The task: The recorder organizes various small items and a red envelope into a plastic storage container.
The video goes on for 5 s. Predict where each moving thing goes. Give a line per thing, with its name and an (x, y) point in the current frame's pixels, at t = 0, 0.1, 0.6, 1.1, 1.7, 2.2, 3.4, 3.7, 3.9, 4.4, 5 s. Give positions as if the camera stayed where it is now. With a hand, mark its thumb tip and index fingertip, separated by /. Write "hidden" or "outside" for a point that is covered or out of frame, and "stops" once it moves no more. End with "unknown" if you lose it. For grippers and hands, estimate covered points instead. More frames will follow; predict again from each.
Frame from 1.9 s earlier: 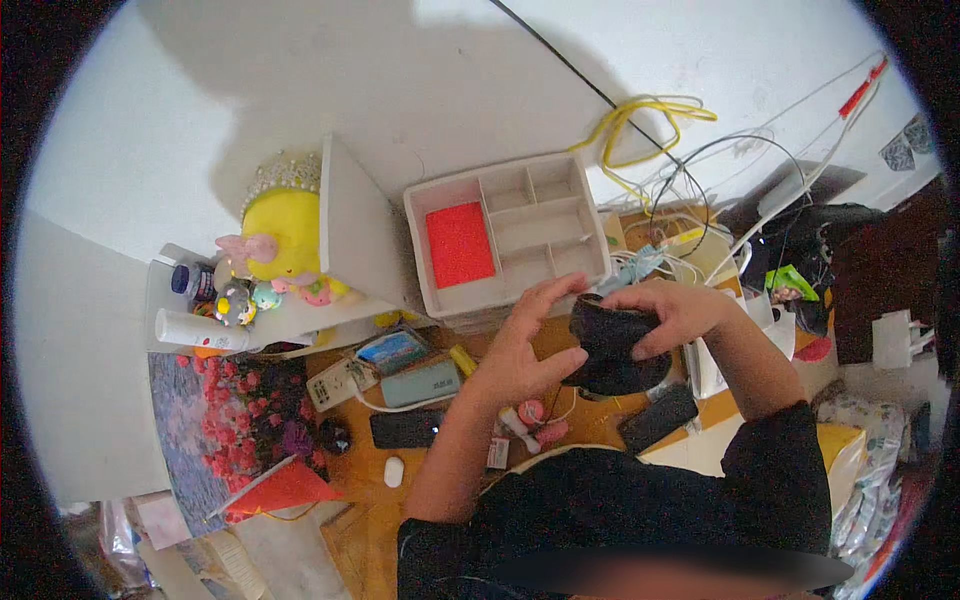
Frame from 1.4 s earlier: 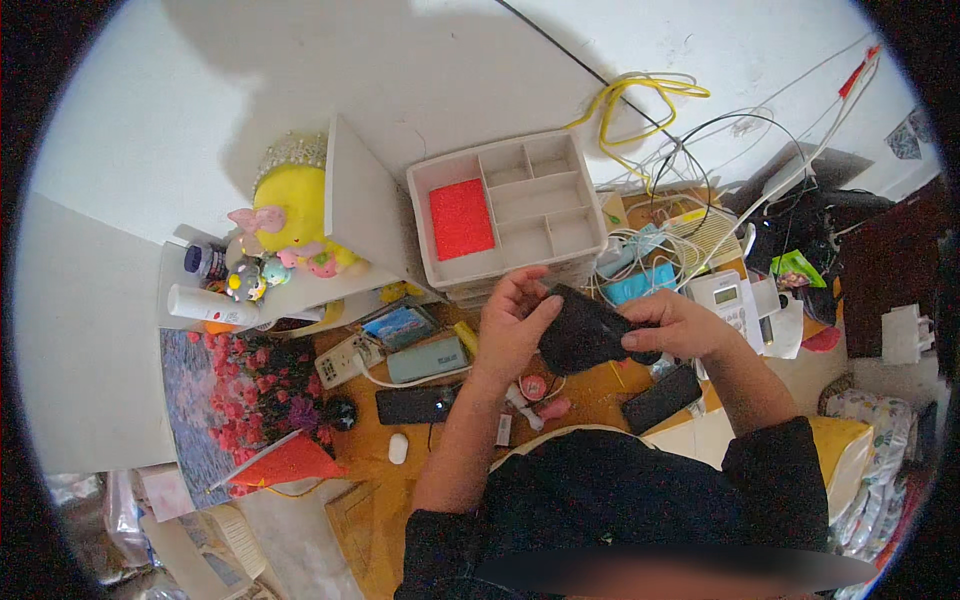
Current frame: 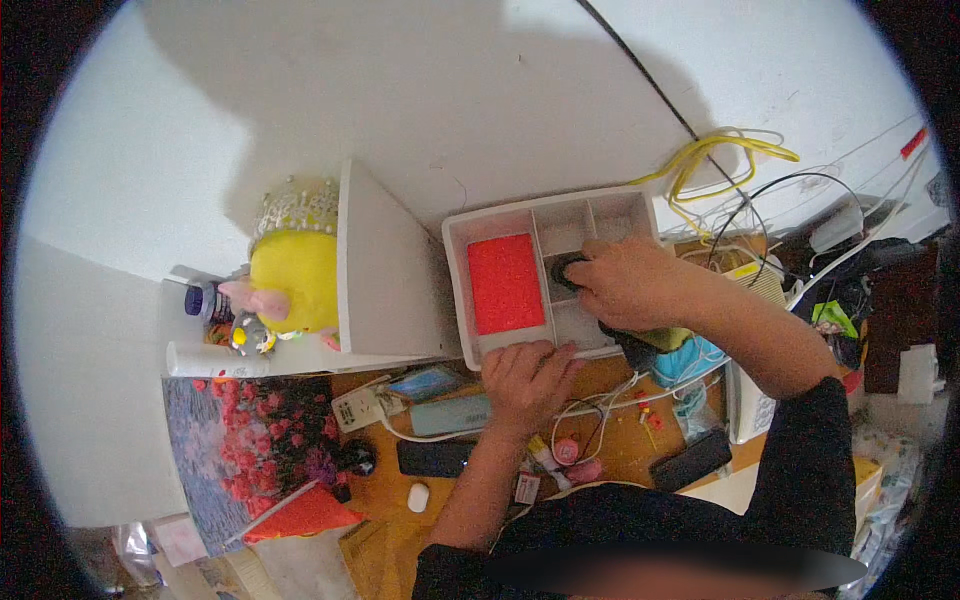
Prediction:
black and green cleaning cloth: (630, 330) (629, 332) (647, 331) (646, 342) (634, 324) (636, 329) (645, 320) (637, 333) (643, 320) stops
right hand: (591, 298)/(588, 281) (590, 301)/(588, 286) (602, 311)/(605, 303) (607, 311)/(588, 294) (602, 293)/(596, 279) (594, 292)/(590, 284) (661, 284)/(659, 270) (590, 291)/(587, 278) (651, 274)/(646, 267) (656, 284)/(662, 270) (616, 300)/(633, 300)

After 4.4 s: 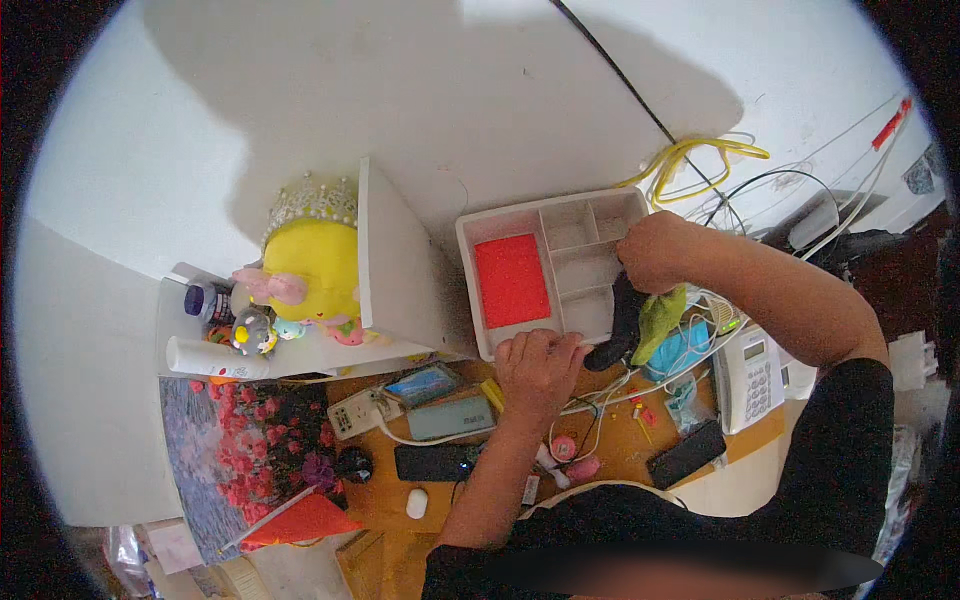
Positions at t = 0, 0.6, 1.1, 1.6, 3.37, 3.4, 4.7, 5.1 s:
black and green cleaning cloth: (639, 315) (637, 309) (604, 317) (599, 322) (660, 304) (662, 303) (633, 246) (637, 242)
right hand: (646, 279)/(651, 266) (609, 296)/(624, 296) (552, 292)/(555, 301) (570, 314)/(557, 303) (663, 273)/(666, 259) (667, 270)/(670, 257) (633, 232)/(625, 216) (642, 224)/(624, 211)

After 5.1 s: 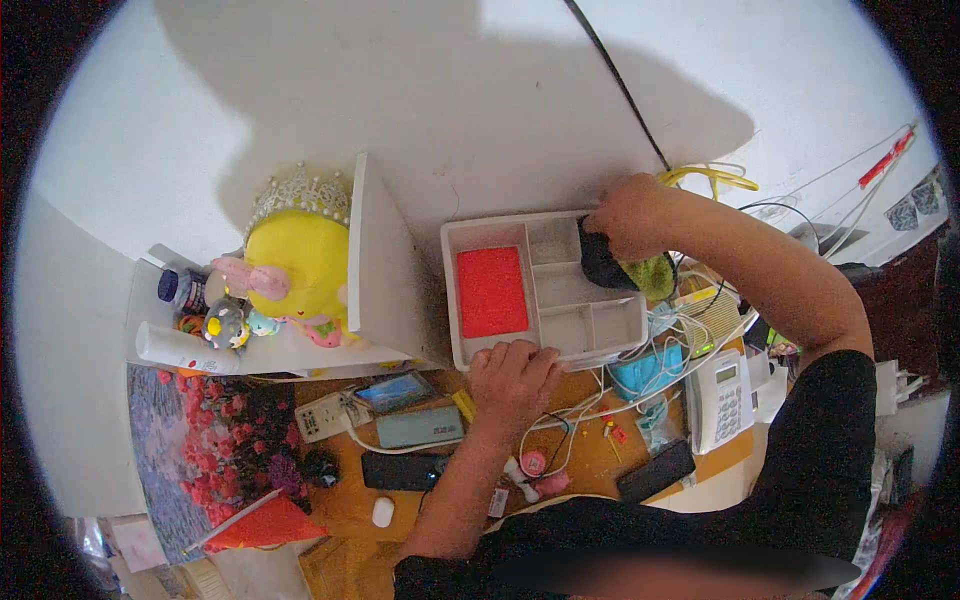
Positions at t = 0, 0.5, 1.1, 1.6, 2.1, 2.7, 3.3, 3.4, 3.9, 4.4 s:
black and green cleaning cloth: (619, 264) (571, 244) (555, 251) (554, 245) (614, 227) (614, 262) (613, 262) (616, 267) (568, 250) (626, 277)
right hand: (627, 247)/(609, 233) (580, 243)/(560, 221) (561, 253)/(552, 236) (583, 276)/(546, 256) (576, 280)/(574, 268) (591, 260)/(580, 253) (567, 255)/(545, 264) (563, 259)/(549, 263) (581, 244)/(581, 235) (591, 277)/(561, 265)

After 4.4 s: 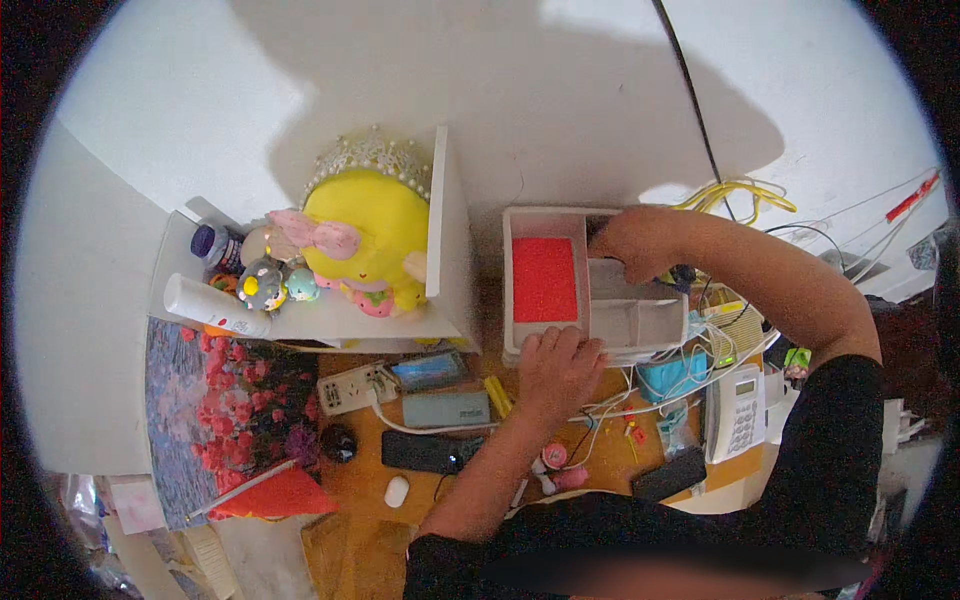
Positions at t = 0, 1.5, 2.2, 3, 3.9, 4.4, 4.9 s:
black and green cleaning cloth: (669, 277) (697, 258) (709, 404) (675, 410) (617, 239) (667, 229) (663, 226)
left hand: (601, 360)/(598, 346) (611, 353)/(611, 326) (662, 380)/(667, 382) (655, 381)/(666, 367) (602, 365)/(597, 347) stops
right hand: (636, 273)/(608, 260) (698, 252)/(677, 212) (768, 373)/(757, 322) (652, 448)/(683, 382) (631, 254)/(622, 236) (604, 258)/(602, 248) (620, 278)/(609, 267)

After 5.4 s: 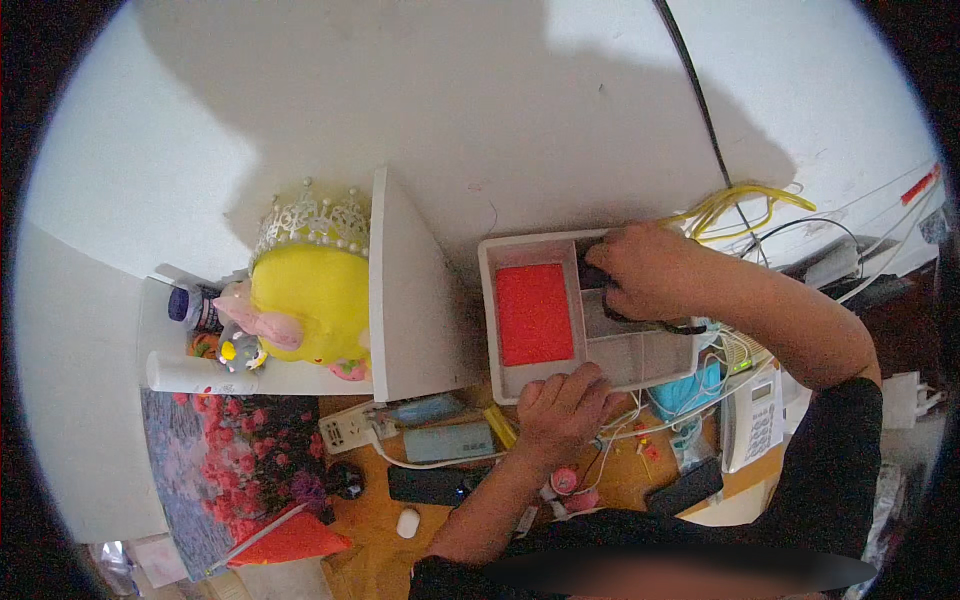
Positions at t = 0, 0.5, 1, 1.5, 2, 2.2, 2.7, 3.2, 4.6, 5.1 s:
black and green cleaning cloth: (612, 297) (617, 299) (639, 319) (638, 295) (642, 306) (643, 304) (639, 246) (654, 224) (628, 300) (636, 301)
right hand: (624, 290)/(610, 265) (602, 277)/(590, 258) (615, 295)/(610, 283) (610, 272)/(603, 249) (600, 288)/(574, 273) (603, 292)/(583, 279) (658, 242)/(647, 234) (623, 299)/(616, 288) (607, 284)/(595, 267) (602, 254)/(606, 242)

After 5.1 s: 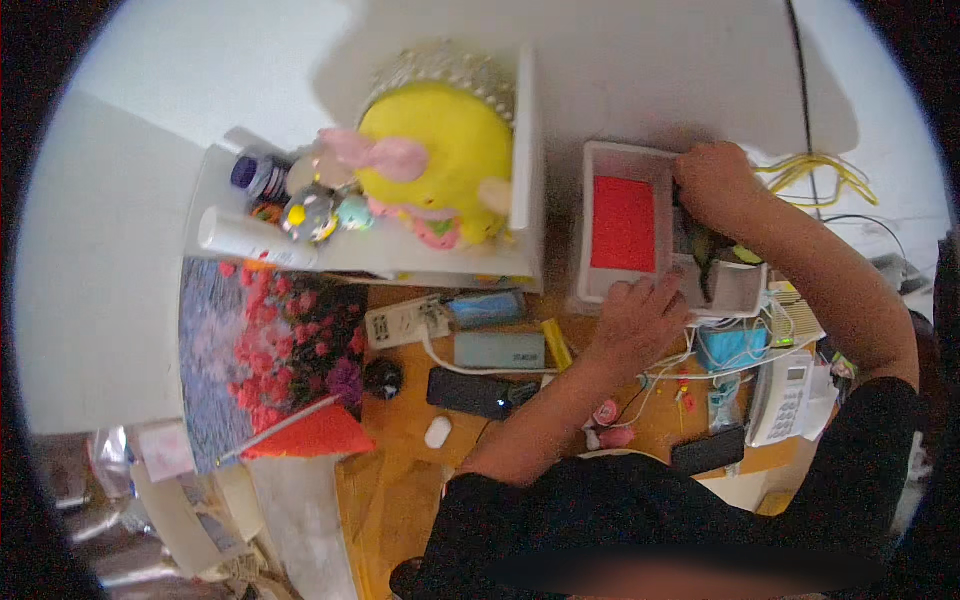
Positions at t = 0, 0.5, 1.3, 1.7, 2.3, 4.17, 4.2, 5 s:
black and green cleaning cloth: (708, 240) (713, 244) (686, 232) (716, 220) (651, 180) (723, 227) (718, 225) (724, 207)
left hand: (678, 323)/(671, 307) (683, 324)/(670, 307) (647, 319)/(640, 302) (645, 314)/(640, 294) (658, 318)/(658, 293) (673, 313)/(671, 285) (672, 315)/(670, 286) (677, 304)/(672, 278)
right hand: (685, 190)/(689, 180) (698, 217)/(667, 198) (666, 207)/(643, 188) (704, 196)/(675, 177) (664, 192)/(625, 158) (713, 213)/(698, 185) (715, 212)/(698, 181) (691, 201)/(696, 185)

